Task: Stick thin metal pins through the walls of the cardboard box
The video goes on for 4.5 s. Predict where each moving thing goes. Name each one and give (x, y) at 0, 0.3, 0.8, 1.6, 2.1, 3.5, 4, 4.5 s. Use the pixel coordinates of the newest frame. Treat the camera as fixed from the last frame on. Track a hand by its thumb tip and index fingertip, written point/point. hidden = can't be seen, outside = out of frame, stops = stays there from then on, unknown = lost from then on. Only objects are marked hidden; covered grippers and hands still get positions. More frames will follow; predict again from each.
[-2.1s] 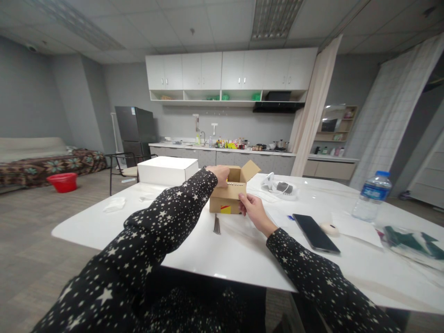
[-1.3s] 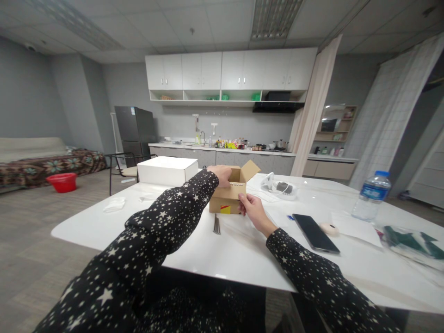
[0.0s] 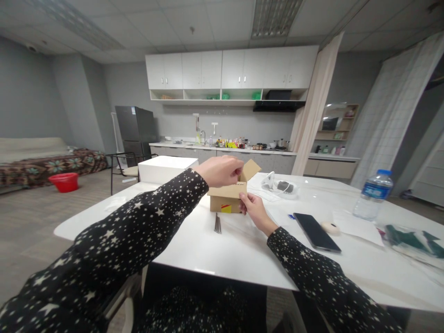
left hand: (234, 176)/(235, 178) (233, 205)/(237, 206) (230, 229)/(228, 231) (226, 234)/(223, 236) (223, 235)/(220, 235) (222, 231)/(219, 230) (223, 232)/(220, 230) (229, 208)/(229, 206)

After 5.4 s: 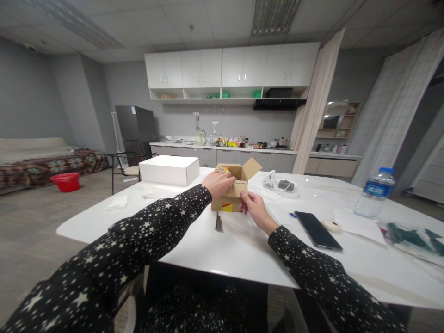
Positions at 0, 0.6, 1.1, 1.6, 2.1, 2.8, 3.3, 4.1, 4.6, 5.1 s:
left hand: (229, 185)/(230, 184) (229, 182)/(233, 181) (231, 183)/(233, 181) (229, 181)/(233, 179) (226, 178)/(233, 176) (224, 177)/(228, 178) (232, 171)/(231, 173) (230, 214)/(230, 215) (231, 226)/(229, 228) (228, 231)/(225, 234)

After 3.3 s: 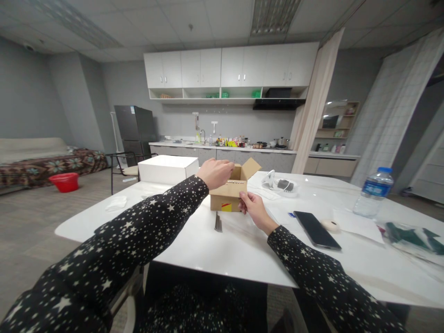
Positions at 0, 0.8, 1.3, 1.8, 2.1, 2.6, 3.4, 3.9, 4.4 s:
left hand: (231, 171)/(230, 173) (229, 213)/(229, 214) (231, 226)/(228, 228) (227, 231)/(224, 234) (227, 234)/(223, 235) (225, 230)/(222, 233) (223, 228)/(220, 231) (223, 229)/(220, 229) (231, 207)/(227, 207)

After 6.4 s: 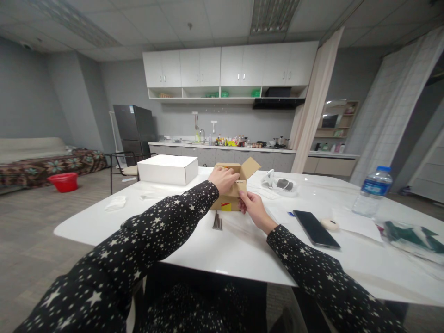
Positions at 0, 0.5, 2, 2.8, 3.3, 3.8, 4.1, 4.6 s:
left hand: (233, 181)/(234, 180) (233, 180)/(235, 179) (231, 177)/(233, 179) (227, 172)/(234, 172) (228, 171)/(234, 171) (229, 171)/(234, 172) (230, 172)/(235, 174) (230, 166)/(235, 167)

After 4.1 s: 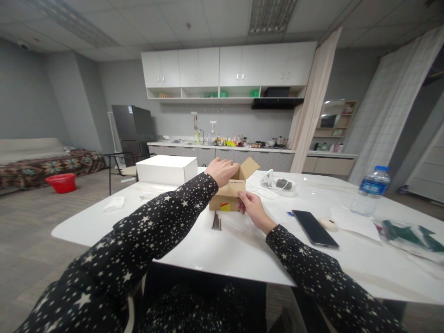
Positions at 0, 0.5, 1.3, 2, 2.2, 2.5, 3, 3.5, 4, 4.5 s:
left hand: (229, 172)/(234, 173) (229, 166)/(234, 167) (240, 201)/(242, 201) (226, 223)/(226, 226) (225, 226)/(224, 230) (223, 226)/(221, 229) (223, 224)/(221, 227) (229, 218)/(225, 219) (233, 183)/(230, 183) (229, 180)/(229, 179)

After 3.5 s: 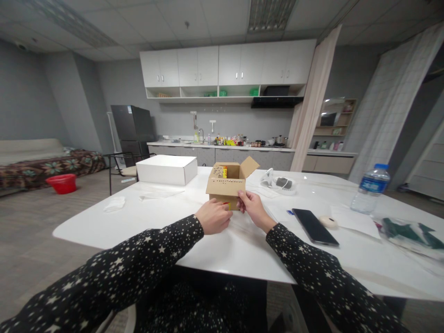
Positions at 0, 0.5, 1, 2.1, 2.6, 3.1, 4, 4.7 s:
left hand: (228, 219)/(225, 220) (233, 184)/(229, 184) (228, 181)/(229, 180) (230, 178)/(228, 181) (231, 178)/(228, 180) (232, 179)/(231, 180) (234, 180)/(234, 179) (235, 181)/(236, 180)

